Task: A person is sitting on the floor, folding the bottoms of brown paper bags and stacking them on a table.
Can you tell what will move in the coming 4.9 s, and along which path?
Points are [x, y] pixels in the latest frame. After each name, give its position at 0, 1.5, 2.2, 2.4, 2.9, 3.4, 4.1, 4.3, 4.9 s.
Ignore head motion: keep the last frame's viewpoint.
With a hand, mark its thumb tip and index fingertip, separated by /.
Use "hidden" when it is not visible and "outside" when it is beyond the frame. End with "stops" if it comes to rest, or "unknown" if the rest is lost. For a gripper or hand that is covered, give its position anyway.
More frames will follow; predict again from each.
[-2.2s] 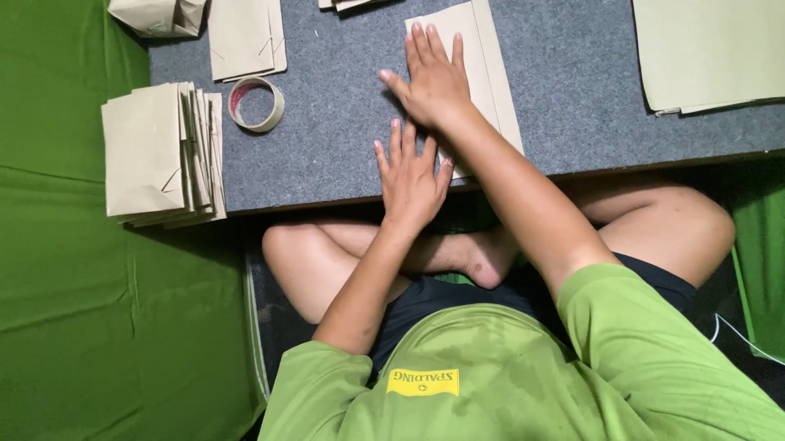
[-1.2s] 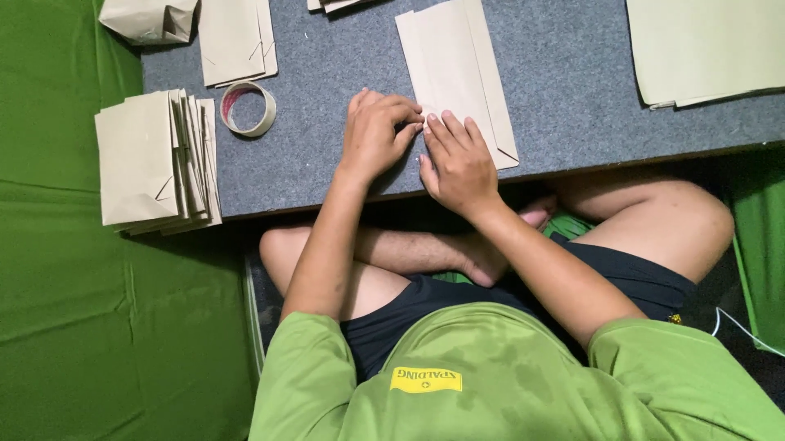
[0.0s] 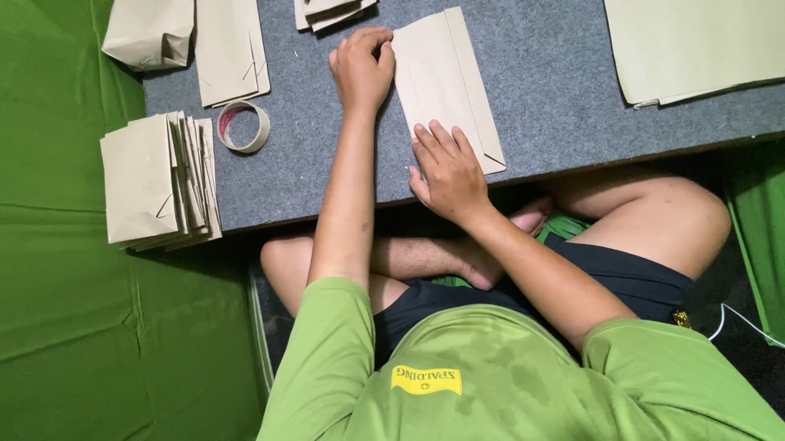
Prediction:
left hand: [384, 45]/[390, 37] [407, 144]/[401, 92] [403, 131]/[375, 60] [402, 120]/[374, 54] [393, 88]/[362, 27] [388, 33]/[350, 11] [386, 39]/[359, 25] stops

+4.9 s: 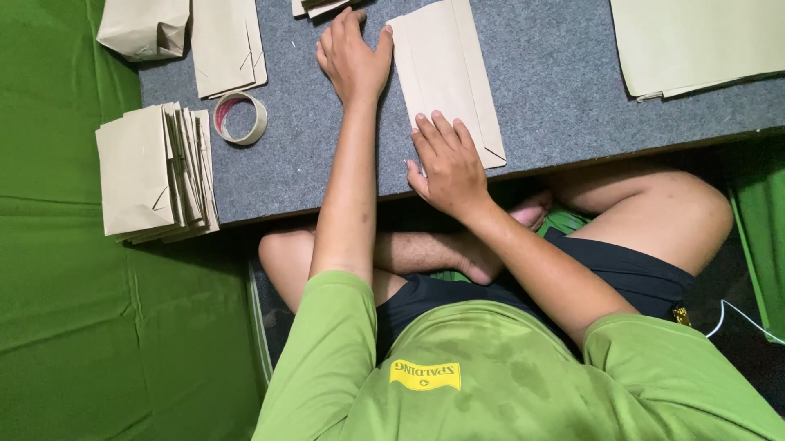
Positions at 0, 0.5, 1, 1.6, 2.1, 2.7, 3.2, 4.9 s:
left hand: [385, 29]/[361, 14] [384, 28]/[361, 13] [394, 40]/[364, 14] [419, 144]/[391, 105] [402, 155]/[383, 102] [431, 151]/[394, 113] [432, 151]/[403, 110] [482, 142]/[466, 97]
right hand: [413, 162]/[417, 128] [413, 161]/[417, 128] [409, 160]/[417, 127] [413, 149]/[418, 119] [389, 143]/[404, 105] [362, 80]/[380, 44] [371, 55]/[392, 39] unknown

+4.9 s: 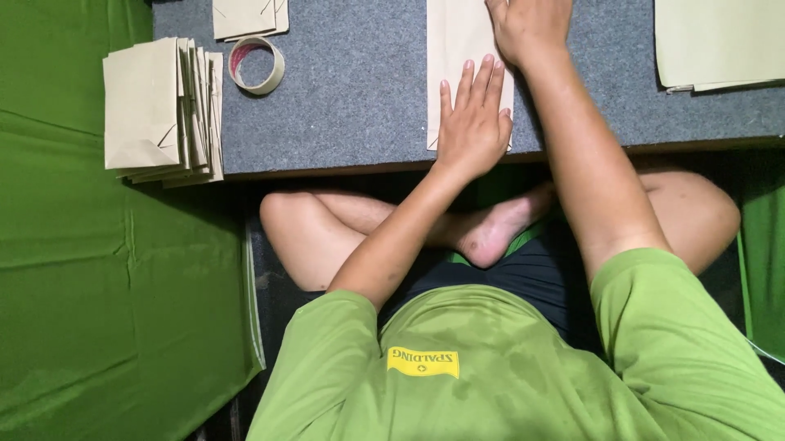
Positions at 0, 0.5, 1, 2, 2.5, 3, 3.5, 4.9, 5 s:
brown paper bag: [470, 61] [468, 62] [466, 66] [465, 69] [450, 67] [450, 67] [450, 69] stops
left hand: [504, 114]/[494, 65] [403, 1]/outside [411, 20]/outside [431, 28]/outside [410, 17]/outside [408, 16]/outside [409, 20]/outside stops

